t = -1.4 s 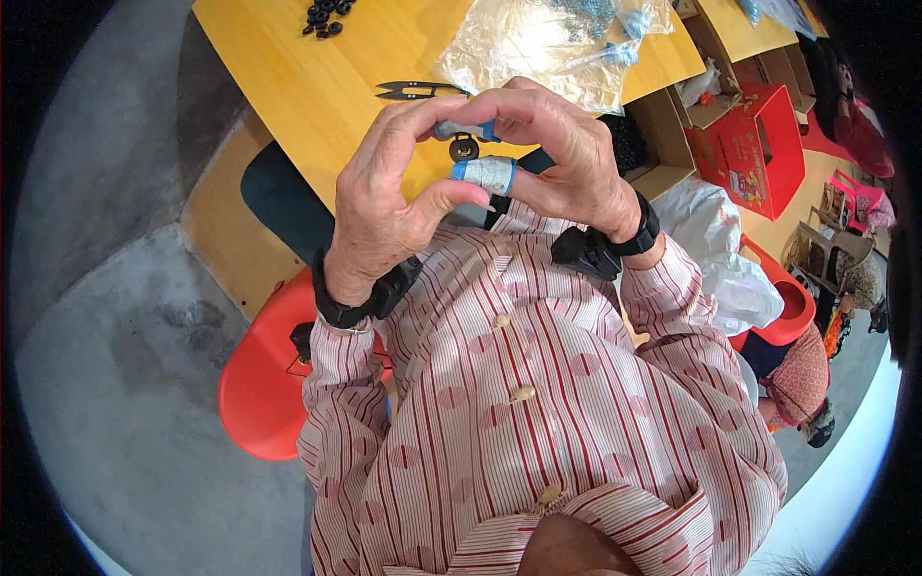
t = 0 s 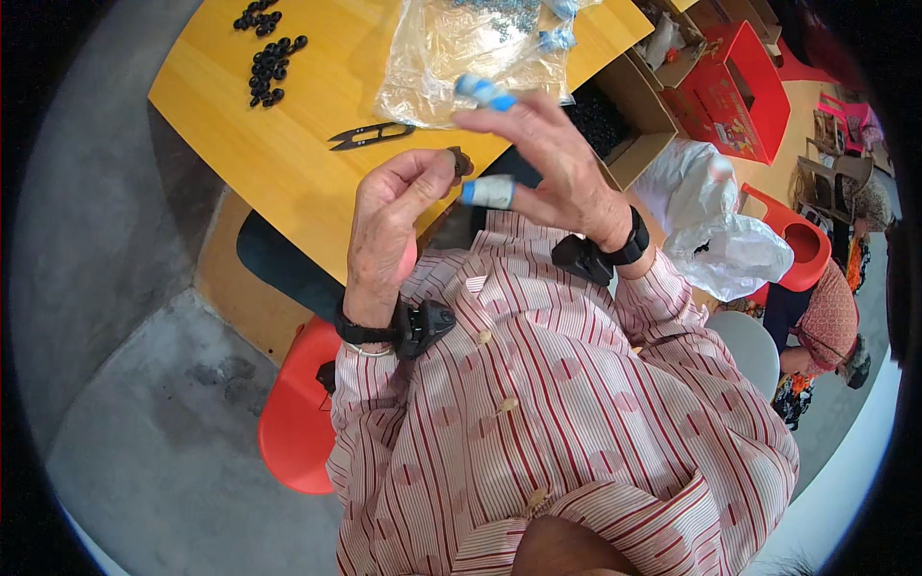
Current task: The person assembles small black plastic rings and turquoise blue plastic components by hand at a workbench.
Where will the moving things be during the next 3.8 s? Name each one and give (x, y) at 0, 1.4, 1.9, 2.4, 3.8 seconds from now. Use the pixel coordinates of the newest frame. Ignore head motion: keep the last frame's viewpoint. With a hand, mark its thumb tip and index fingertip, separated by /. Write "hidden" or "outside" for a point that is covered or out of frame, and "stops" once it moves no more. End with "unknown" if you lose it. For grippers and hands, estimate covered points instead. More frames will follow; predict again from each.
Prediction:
black plastic ring with plunger: (460, 161) (645, 99) hidden hidden hidden
black plastic ring: (278, 94) (278, 94) (278, 94) (302, 105) (370, 156)
left hand: (444, 167)/(455, 159) (471, 156)/(480, 155) (285, 108)/(279, 109) (313, 106)/(302, 101) (381, 158)/(367, 154)
right hand: (480, 185)/(459, 125) (651, 117)/(644, 98) (650, 124)/(644, 108) (651, 92)/(643, 69) (516, 59)/(492, 36)

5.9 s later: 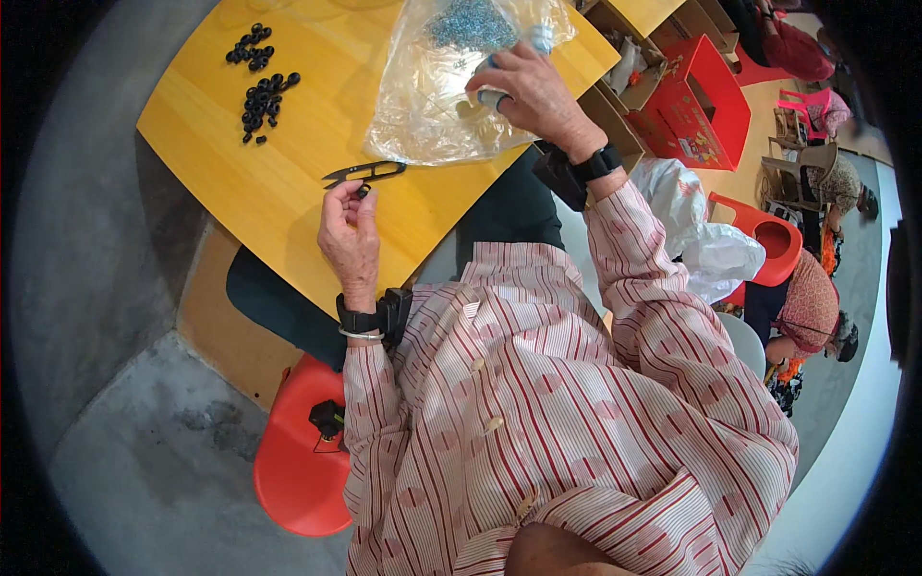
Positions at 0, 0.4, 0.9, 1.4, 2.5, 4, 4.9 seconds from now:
black plastic ring: (362, 190) (363, 189) (359, 186) (367, 190) (384, 244) (381, 232) (372, 233)
tiny bluish spring: hidden hidden hidden hidden (412, 237) hidden (374, 230)
left hand: (370, 191)/(358, 186) (372, 191)/(358, 185) (366, 190)/(354, 179) (377, 191)/(362, 179) (391, 250)/(368, 225) (361, 230)/(380, 217) (380, 241)/(373, 227)
right hand: (505, 90)/(477, 82) (496, 102)/(465, 101) (471, 135)/(453, 123) (413, 205)/(397, 188) (432, 234)/(423, 215) (422, 228)/(377, 225) (323, 128)/(307, 120)

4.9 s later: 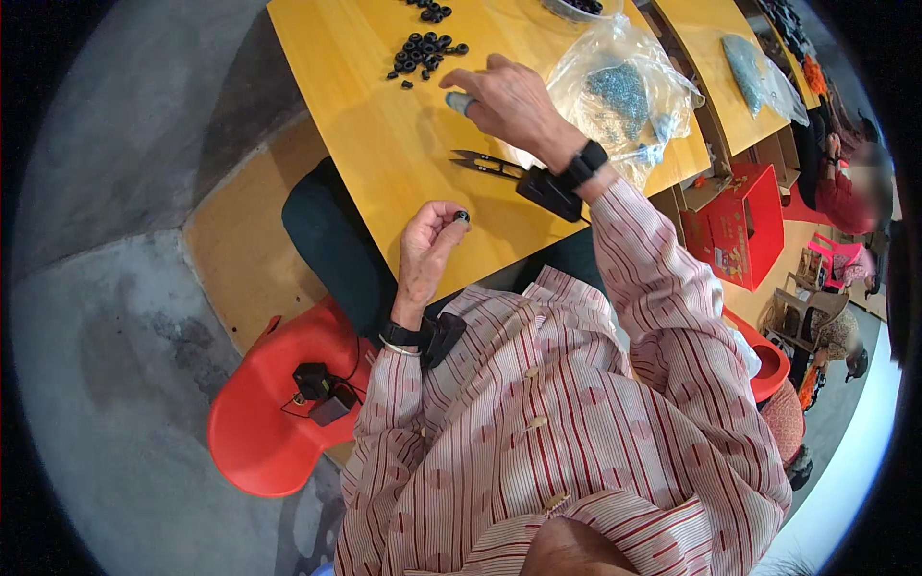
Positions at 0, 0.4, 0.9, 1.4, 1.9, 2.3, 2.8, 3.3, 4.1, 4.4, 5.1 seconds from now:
black plastic ring: (461, 217) (471, 220) (417, 208) (453, 226) (468, 233) (462, 237) (480, 239) (490, 243) (524, 261) (525, 264) (517, 261)
small black plastic plunger: (406, 85) (412, 107) (420, 140) (440, 178) (464, 226) (486, 272) (503, 271) (515, 270) (548, 267) (548, 277) (536, 273)
tiny bluish spring: (462, 216) (472, 220) hidden hidden hidden hidden (482, 234) (493, 240) hidden hidden hidden
left hand: (464, 228)/(462, 213) (472, 231)/(469, 216) (422, 211)/(421, 201) (451, 233)/(443, 212) (470, 244)/(459, 221) (463, 247)/(455, 227) (485, 250)/(477, 230) (497, 256)/(487, 229) (525, 275)/(522, 249) (528, 279)/(522, 255) (516, 270)/(517, 252)
right hand: (462, 105)/(450, 90) (425, 90)/(420, 83) (437, 145)/(434, 127) (484, 254)/(484, 236) (506, 245)/(503, 243) (501, 264)/(498, 250) (510, 270)/(517, 253) (520, 270)/(525, 250) (561, 266)/(554, 234) (558, 273)/(556, 244) (545, 274)/(541, 240)

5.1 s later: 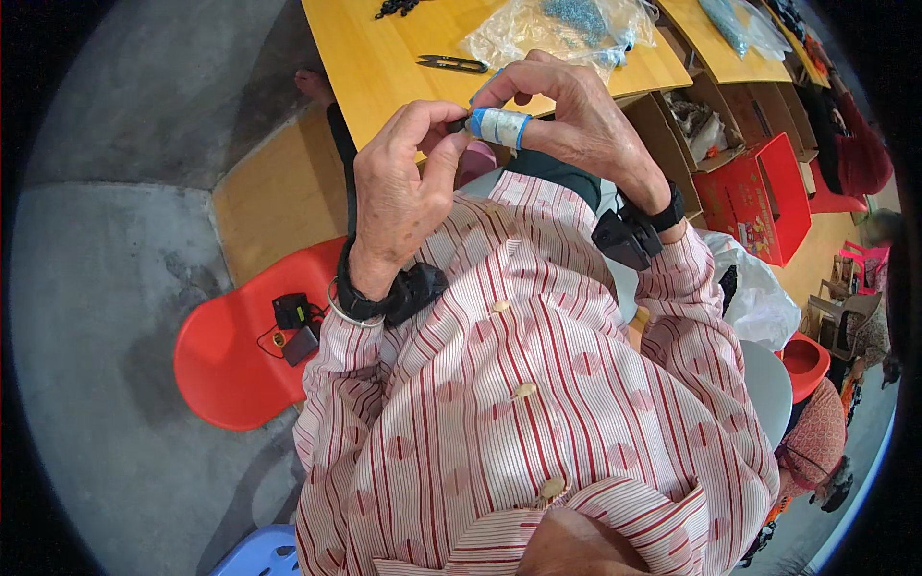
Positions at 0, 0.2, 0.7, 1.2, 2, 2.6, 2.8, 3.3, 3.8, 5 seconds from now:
black plastic ring: (457, 125) (450, 123) (457, 115) (464, 128) (466, 133) (469, 132) (466, 130) (462, 127) (471, 122) (508, 135)
left hand: (457, 137)/(454, 113) (457, 135)/(452, 115) (454, 130)/(455, 117) (465, 142)/(468, 122) (472, 144)/(468, 123) (467, 145)/(464, 131) (462, 144)/(461, 132) (454, 133)/(460, 123) (460, 123)/(471, 114) (486, 120)/(498, 127)
right hand: (483, 128)/(481, 104) (479, 127)/(480, 104) (492, 110)/(483, 89) (483, 127)/(484, 100) (487, 132)/(487, 106) (491, 136)/(487, 111) (488, 135)/(485, 113) (515, 133)/(461, 66) (505, 134)/(456, 87) (519, 160)/(502, 118)

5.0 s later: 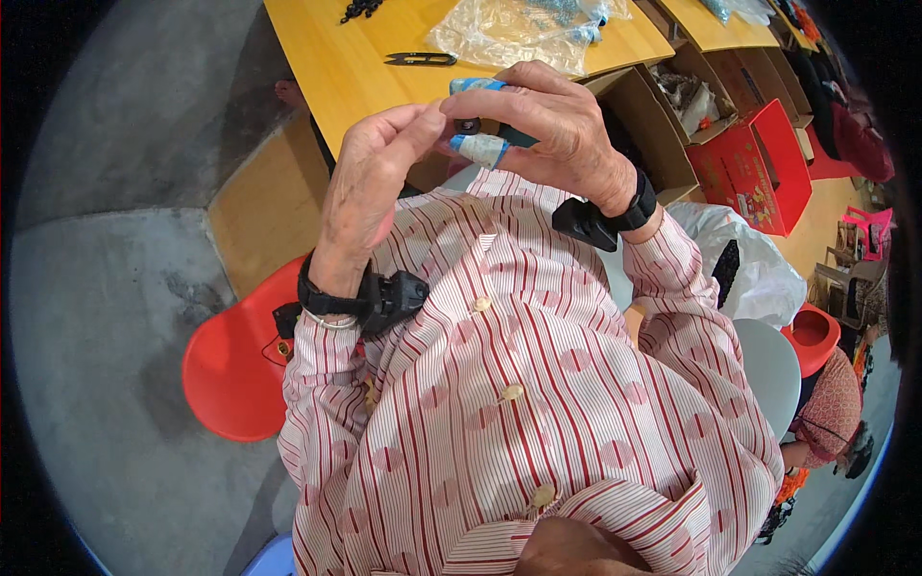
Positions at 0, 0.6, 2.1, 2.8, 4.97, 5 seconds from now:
black plastic ring: (467, 125) (466, 152) (647, 97) hidden hidden hidden
left hand: (439, 112)/(458, 118) (479, 192)/(471, 103) (405, 193)/(416, 159) (378, 130)/(381, 121) (431, 123)/(418, 119) (432, 124)/(418, 120)
right hand: (485, 149)/(454, 108) (479, 187)/(455, 142) (652, 112)/(646, 79) (610, 134)/(603, 117) (558, 33)/(544, 21) (558, 33)/(544, 22)

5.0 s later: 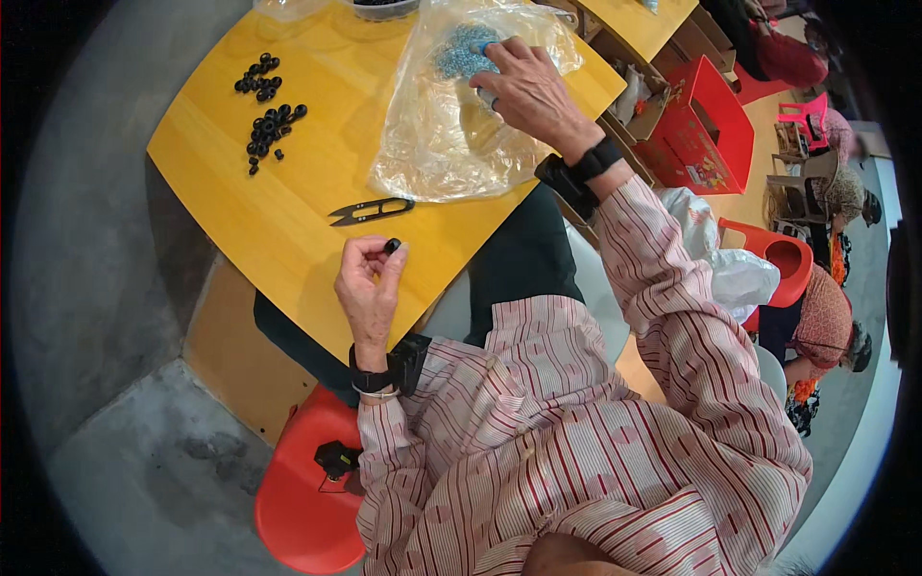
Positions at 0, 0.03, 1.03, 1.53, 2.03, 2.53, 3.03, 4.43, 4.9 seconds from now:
left hand: (401, 248)/(384, 246) (401, 248)/(385, 246) (406, 248)/(391, 245) (407, 248)/(391, 245) (407, 247)/(390, 245) (408, 247)/(391, 245) (408, 247)/(391, 247) (411, 263)/(389, 253) (419, 263)/(401, 251)
right hand: (496, 91)/(478, 81) (495, 91)/(477, 81) (486, 104)/(482, 91) (489, 107)/(472, 95) (484, 124)/(463, 112) (472, 123)/(460, 116) (481, 120)/(464, 106) (449, 226)/(422, 214) (437, 246)/(417, 234)

